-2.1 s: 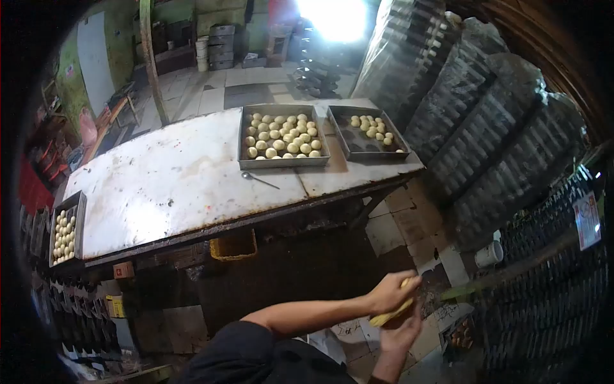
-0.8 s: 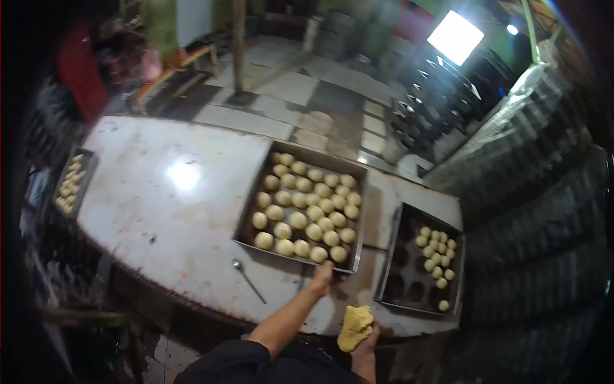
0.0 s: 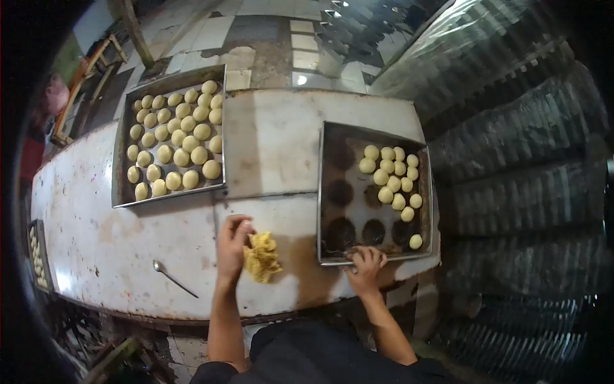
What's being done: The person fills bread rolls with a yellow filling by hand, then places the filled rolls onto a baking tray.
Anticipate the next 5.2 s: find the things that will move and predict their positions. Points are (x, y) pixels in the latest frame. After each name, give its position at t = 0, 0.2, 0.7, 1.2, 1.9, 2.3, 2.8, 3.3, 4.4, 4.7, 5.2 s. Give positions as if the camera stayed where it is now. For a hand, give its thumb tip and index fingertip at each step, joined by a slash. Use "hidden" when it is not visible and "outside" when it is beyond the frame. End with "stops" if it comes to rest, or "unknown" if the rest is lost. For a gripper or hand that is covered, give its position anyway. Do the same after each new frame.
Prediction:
dark baking tray with round marks: (375, 195) (379, 193) (387, 164) (389, 148) stops
dough ball: (386, 195) (386, 195) (358, 219) (225, 303) (256, 315) (305, 352) outside outside (379, 255) (373, 260) (373, 268)
dough ball: (415, 242) (415, 242) (415, 242) (415, 242) (415, 242) (415, 242) (415, 242) (415, 242) (415, 242) (415, 242) (422, 191)
left hand: (249, 221)/(252, 219) (376, 205)/(368, 195) (369, 217)/(376, 217) (227, 311)/(225, 301) (251, 327)/(256, 323) (298, 362)/(311, 356) outside outside (246, 276)/(250, 262) (335, 246)/(336, 237) (431, 191)/(427, 185)
right hand: (343, 267)/(352, 256) (353, 264)/(360, 254) (377, 225)/(378, 222) (294, 289)/(292, 280) (262, 305)/(261, 297) (319, 373)/(318, 371) outside outside (369, 249)/(371, 249) (367, 253)/(370, 251) (378, 266)/(380, 260)

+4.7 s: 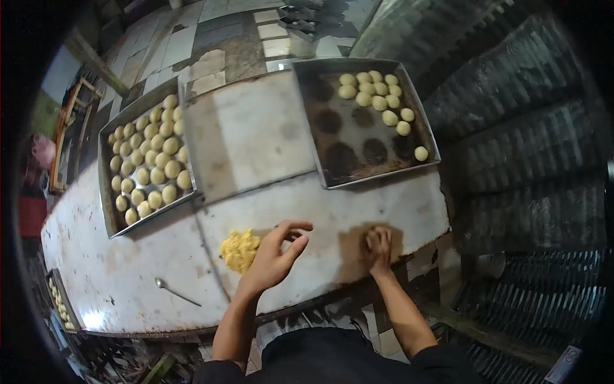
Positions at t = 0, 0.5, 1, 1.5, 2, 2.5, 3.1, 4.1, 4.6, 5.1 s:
dough ball: (372, 240) (374, 249) (368, 188) (349, 155) stops
dough ball: (421, 153) (425, 154) (364, 191) (271, 304) (246, 306) (340, 336) (462, 336) (365, 249) (362, 243) (381, 164)
left hand: (306, 239)/(309, 228) (422, 154)/(416, 148) (369, 187)/(367, 184) (273, 298)/(279, 297) (239, 305)/(248, 300) (335, 334)/(340, 325) (471, 347)/(471, 335) (232, 302)/(228, 286) (266, 259)/(268, 245) (342, 248)/(337, 238)
right hand: (361, 235)/(364, 232) (376, 247)/(377, 241) (384, 189)/(383, 175) (269, 302)/(262, 291) (265, 283)/(261, 277) (353, 345)/(348, 334) (463, 336)/(467, 329) (353, 246)/(357, 243) (357, 238)/(362, 233) (376, 171)/(382, 161)

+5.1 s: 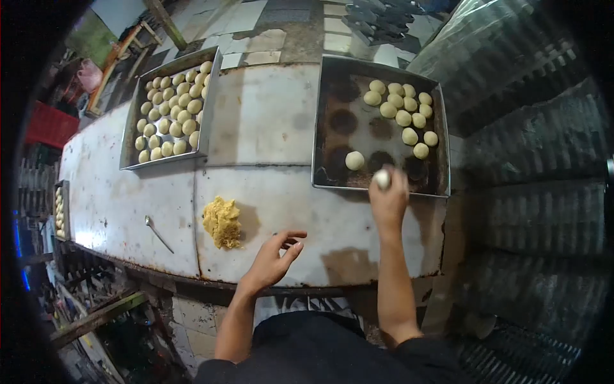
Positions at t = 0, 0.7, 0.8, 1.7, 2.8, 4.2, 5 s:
dough ball: (382, 179) (384, 164) stops
dough ball: (420, 151) (300, 214) (263, 234) (251, 257) (372, 339) (337, 253) (417, 171)
left hand: (301, 246)/(303, 235) (302, 226)/(306, 218) (261, 242)/(268, 234) (202, 275)/(213, 273) outside/(386, 383) (214, 227)/(222, 219) (391, 181)/(383, 169)
right hand: (371, 183)/(381, 175) (321, 235)/(323, 225) (277, 277)/(273, 265) (211, 280)/(211, 276) outside/(385, 380) (329, 244)/(332, 244) (413, 178)/(421, 168)

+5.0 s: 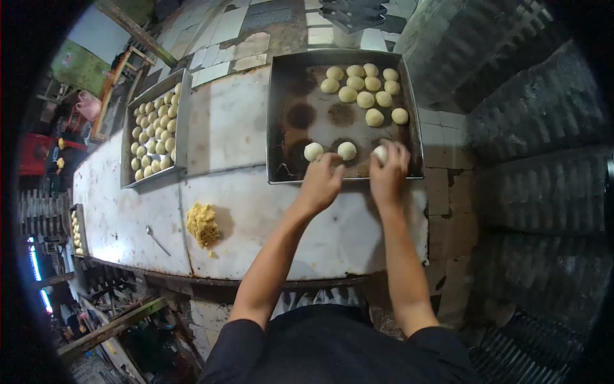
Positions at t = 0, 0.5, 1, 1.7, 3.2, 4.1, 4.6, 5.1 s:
dough ball: (374, 117) (339, 127) (213, 277) (175, 288) (252, 313) (256, 283) (358, 248) (389, 226)
left hand: (343, 169)/(337, 157) (327, 160)/(326, 154) (214, 273)/(221, 270) (167, 289)/(170, 285) (243, 317)/(251, 309) (237, 286)/(241, 280) (335, 193)/(339, 177) (400, 125)/(402, 110)
right hand: (372, 162)/(380, 149) (338, 135)/(343, 127) (206, 269)/(204, 263) (191, 255)/(188, 249) (259, 333)/(253, 326) (244, 283)/(247, 275) (354, 243)/(355, 240) (384, 225)/(389, 219)

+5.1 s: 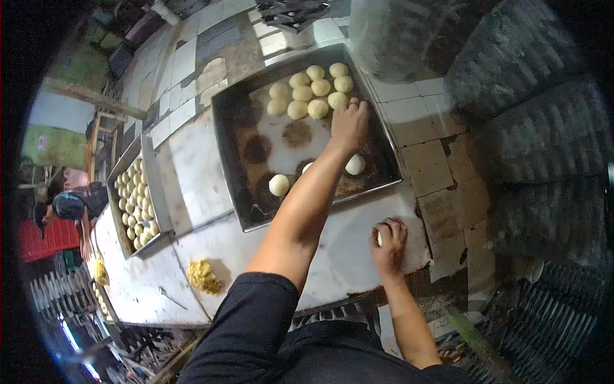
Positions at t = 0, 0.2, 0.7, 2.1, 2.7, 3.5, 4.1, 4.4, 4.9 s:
dough ball: (381, 237) (377, 259) (252, 146) stops
dough ball: (356, 106) (350, 135) (224, 329) (269, 359) outside (284, 341) (324, 258) (345, 260) (301, 188)
left hand: (364, 124)/(362, 106) (350, 140)/(346, 139) (220, 330)/(221, 319) (261, 361)/(269, 355) outside (272, 364)/(266, 352) (205, 311)/(207, 299) (238, 305)/(242, 290) (289, 300)/(289, 288)
right hand: (374, 240)/(376, 234) (367, 257)/(371, 247) (235, 163)/(233, 145) (274, 371)/(267, 366) outside (283, 341)/(281, 329) (312, 261)/(315, 260) (328, 268)/(330, 264) (291, 208)/(291, 189)

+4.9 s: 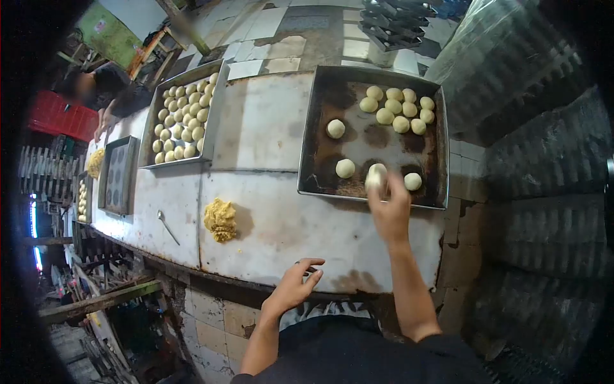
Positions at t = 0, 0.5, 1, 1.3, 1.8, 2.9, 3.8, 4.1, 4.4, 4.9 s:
dough ball: (376, 179) (373, 135) stops
dough ball: (401, 125) (397, 125) (209, 280) (208, 268) (217, 272) (377, 379) (298, 261) (326, 244) (341, 257) (352, 247)
left hand: (320, 271)/(321, 261) (297, 276)/(294, 260) (211, 278)/(216, 275) (196, 269)/(204, 268) (205, 270)/(214, 270) outside (214, 310)/(206, 290) (177, 278)/(179, 268) (185, 265)/(190, 256) (246, 260)/(252, 248)
right hand: (370, 188)/(376, 174) (397, 129)/(409, 122) (208, 297)/(201, 285) (208, 258)/(206, 247) (221, 254)/(220, 249) outside (289, 264)/(294, 258) (313, 246)/(317, 244) (325, 253)/(329, 253) (353, 246)/(360, 237)

